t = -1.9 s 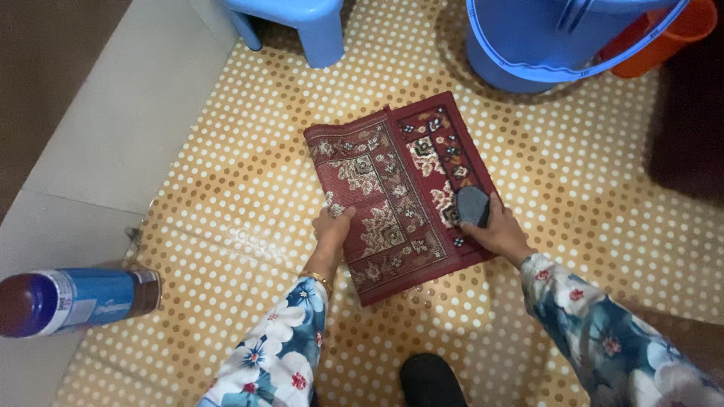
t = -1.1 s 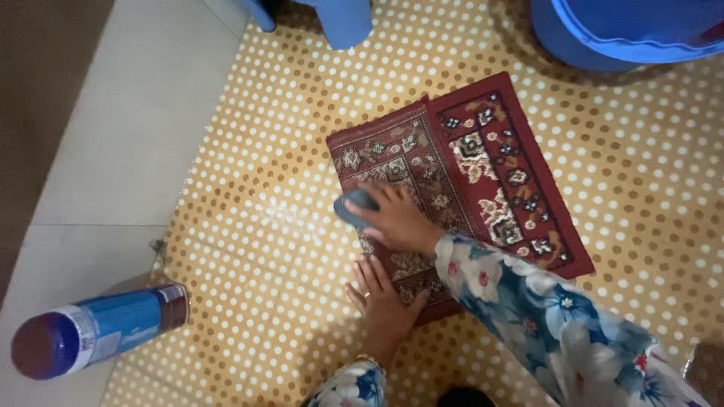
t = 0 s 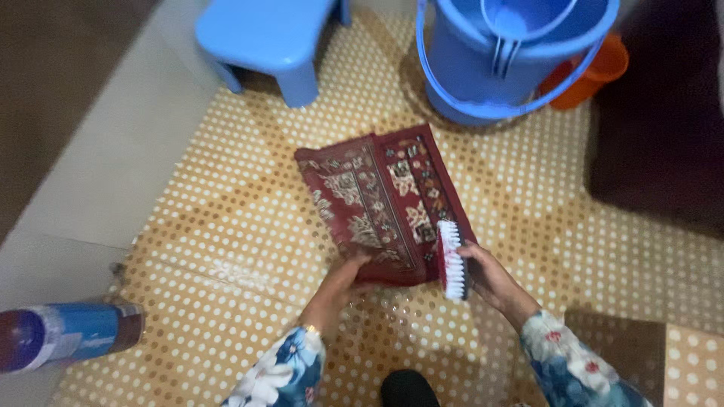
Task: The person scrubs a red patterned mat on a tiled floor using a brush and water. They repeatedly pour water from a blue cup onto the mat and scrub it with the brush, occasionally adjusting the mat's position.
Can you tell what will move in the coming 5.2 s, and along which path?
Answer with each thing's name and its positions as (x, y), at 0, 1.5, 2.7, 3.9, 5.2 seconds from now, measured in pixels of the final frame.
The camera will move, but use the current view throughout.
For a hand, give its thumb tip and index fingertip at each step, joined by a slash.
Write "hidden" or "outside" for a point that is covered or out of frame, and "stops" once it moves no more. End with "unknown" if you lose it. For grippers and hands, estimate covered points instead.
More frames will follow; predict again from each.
red patterned mat: (382, 206) (196, 213) (403, 212) (317, 222) (317, 228)
black scrub brush with white and red bristles: (452, 260) (211, 156) (427, 206) (396, 186) (332, 163)
blue plastic mug: (525, 11) (525, 11) (525, 11) (525, 11) outside
left hand: (363, 255)/(370, 254) (112, 153)/(94, 158) (314, 163)/(320, 144) (245, 205)/(212, 179) (336, 176)/(320, 180)
right hand: (461, 249)/(446, 247) (252, 206)/(202, 111) (461, 222)/(400, 176) (385, 183)/(398, 160) outside/(549, 4)

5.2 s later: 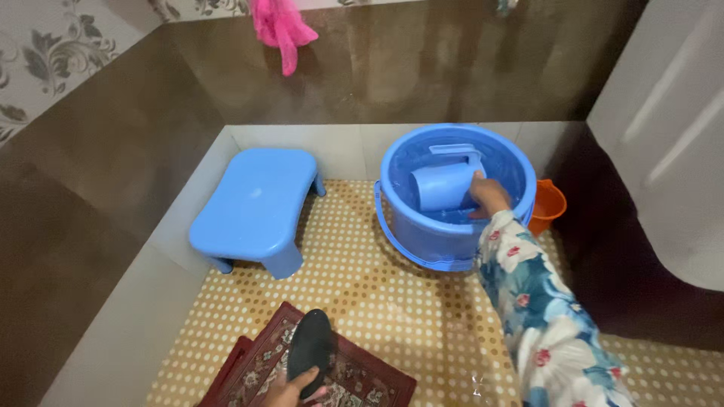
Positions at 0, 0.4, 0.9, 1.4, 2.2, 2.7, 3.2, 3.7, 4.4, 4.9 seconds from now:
red patterned mat: (322, 373) (322, 373) (322, 373) (322, 373) (322, 373) (322, 373) (322, 373) (320, 406) outside outside
black scrub brush with white and red bristles: (310, 350) (250, 398) outside outside (234, 402) outside outside (225, 405) (368, 369) outside
blue plastic mug: (448, 184) (373, 178) outside outside (329, 343) (451, 198) (419, 218) stops
left hand: (314, 368)/(299, 370) outside outside outside outside outside outside outside outside outside
right hand: (473, 173)/(478, 189) (387, 199)/(404, 181) outside outside (342, 363)/(354, 334) (427, 240)/(447, 218) outside/(268, 388) outside/(215, 396) (359, 394)/(355, 357) outside

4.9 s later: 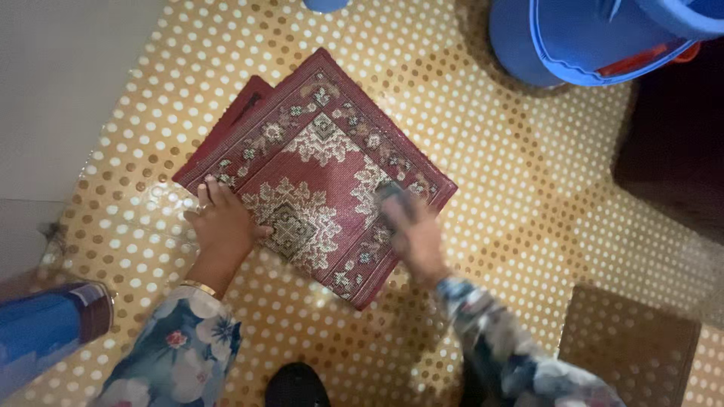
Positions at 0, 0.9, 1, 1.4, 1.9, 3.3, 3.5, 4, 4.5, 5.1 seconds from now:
red patterned mat: (317, 181) (333, 175) (336, 175) (338, 198) (336, 184) (345, 185) (344, 181) (331, 184) (328, 177) (334, 172)
black scrub brush with white and red bristles: (395, 206) (397, 197) (399, 195) (401, 235) (403, 264) (358, 199) (284, 152) (367, 64) (372, 117) (414, 176)
left hand: (268, 230)/(219, 183) (236, 158)/(194, 147) (237, 156)/(190, 145) (262, 171)/(218, 149) (232, 110)/(229, 113) (306, 224)/(261, 178) (317, 252)/(275, 196) (316, 248)/(274, 196) (313, 246)/(270, 191) (287, 226)/(279, 184)
right hand: (388, 209)/(390, 191) (391, 220)/(404, 179) (388, 223)/(400, 181) (398, 255)/(420, 218) (412, 265)/(402, 254) (352, 219)/(365, 180) (282, 180)/(280, 138) (364, 96)/(363, 53) (364, 150)/(362, 104) (403, 196)/(411, 154)

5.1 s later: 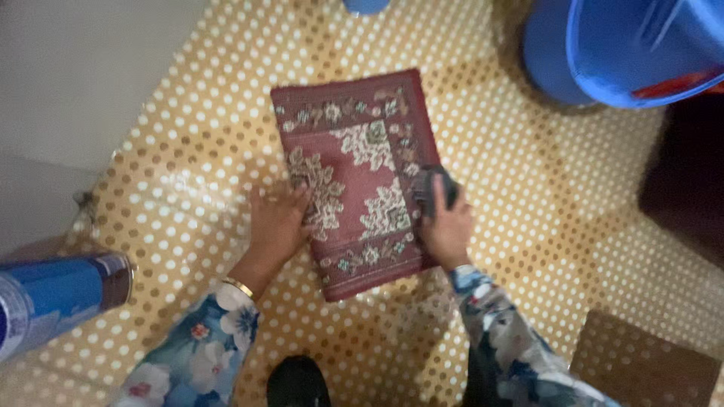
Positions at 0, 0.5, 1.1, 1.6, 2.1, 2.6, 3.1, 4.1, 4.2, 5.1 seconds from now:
red patterned mat: (360, 183) (366, 188) (360, 187) (377, 205) (367, 197) (381, 195) (369, 200) (350, 190) (349, 190) (379, 200)
black scrub brush with white and red bristles: (436, 193) (394, 253) (453, 219) (525, 223) (489, 193) (469, 178) (401, 180) (346, 65) (341, 91) (389, 216)
left hand: (312, 229)/(309, 189) (308, 229)/(309, 202) (314, 228)/(311, 195) (379, 257)/(360, 248) (457, 241)/(418, 220) (330, 265)/(329, 255) (386, 280)/(324, 245) (375, 282)/(319, 247) (372, 283)/(318, 248) (367, 284)/(324, 251)
right hand: (424, 211)/(435, 173) (388, 280)/(392, 236) (437, 242)/(450, 203) (525, 217)/(521, 197) (493, 185)/(483, 180) (472, 173)/(459, 163) (400, 210)/(402, 168) (351, 95)/(335, 55) (358, 117)/(337, 79) (418, 234)/(382, 216)

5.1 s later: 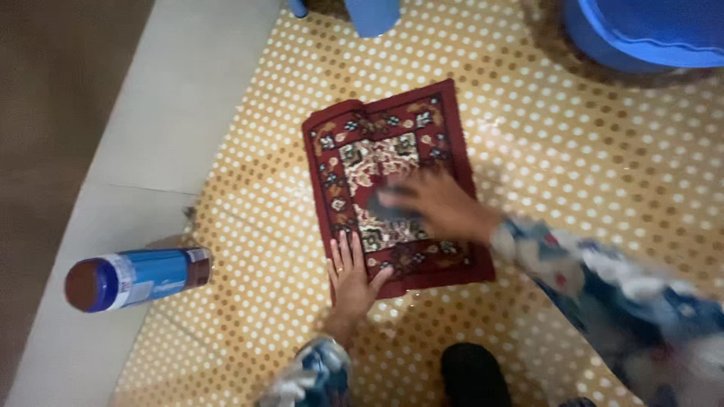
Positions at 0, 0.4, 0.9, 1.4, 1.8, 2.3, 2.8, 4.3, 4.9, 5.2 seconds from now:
red patterned mat: (396, 190) (391, 192) (396, 185) (391, 192) (396, 190) (403, 194) (425, 199) (414, 183) (418, 195) (406, 190)
black scrub brush with white and red bristles: (394, 203) (329, 125) (344, 257) (367, 236) (434, 144) (469, 133) (424, 172) (323, 169) (371, 157) (543, 118)
left hand: (386, 268)/(346, 236) (354, 289)/(343, 295) (337, 287)/(339, 286) (343, 266)/(324, 256) (379, 250)/(357, 221) (297, 263)/(293, 239) (346, 225)/(347, 221) (370, 280)/(319, 221) (373, 280)/(325, 220) (371, 278)/(319, 217)
right hand: (428, 222)/(383, 203) (354, 148)/(321, 122) (370, 264)/(329, 262) (400, 249)/(361, 234) (456, 167)/(424, 138) (486, 165)/(459, 126) (448, 196)/(422, 155) (338, 179)/(331, 144) (385, 155)/(394, 122) (505, 135)/(531, 94)

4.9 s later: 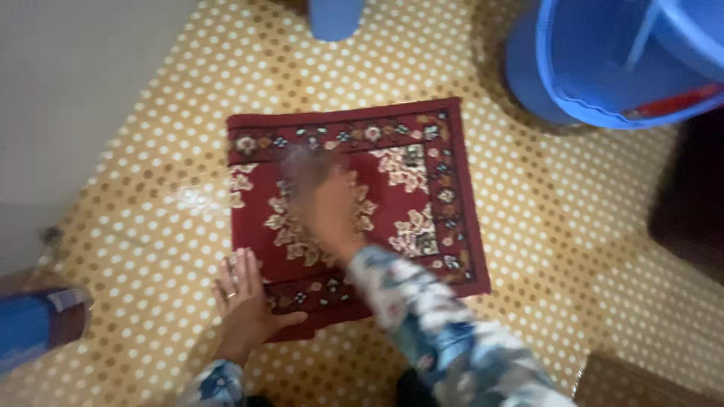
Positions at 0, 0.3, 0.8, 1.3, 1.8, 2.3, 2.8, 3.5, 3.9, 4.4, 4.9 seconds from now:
red patterned mat: (356, 217) (345, 211) (350, 209) (357, 206) (346, 209) (344, 205) (345, 210) (352, 204) (360, 207) (354, 213) (396, 215)
black scrub brush with white and red bristles: (305, 173) (478, 148) (434, 208) (371, 270) (322, 272) (402, 209) (495, 176) (366, 128) (474, 97) (441, 239) (445, 235)
left hand: (305, 314)/(245, 245) (303, 312)/(239, 243) (303, 315)/(240, 246) (294, 328)/(253, 248) (304, 320)/(246, 247) (304, 315)/(245, 244) (303, 323)/(243, 250) (304, 318)/(245, 247) (306, 318)/(248, 246) (298, 322)/(241, 253) (327, 252)/(309, 232)
right hand: (321, 171)/(334, 136) (443, 160)/(469, 124) (414, 232)/(426, 190) (369, 296)/(370, 256) (347, 280)/(355, 247) (393, 224)/(407, 195) (469, 186)/(497, 157) (373, 154)/(375, 132) (455, 119)/(462, 81) (436, 265)/(438, 227) (437, 260)/(443, 222)

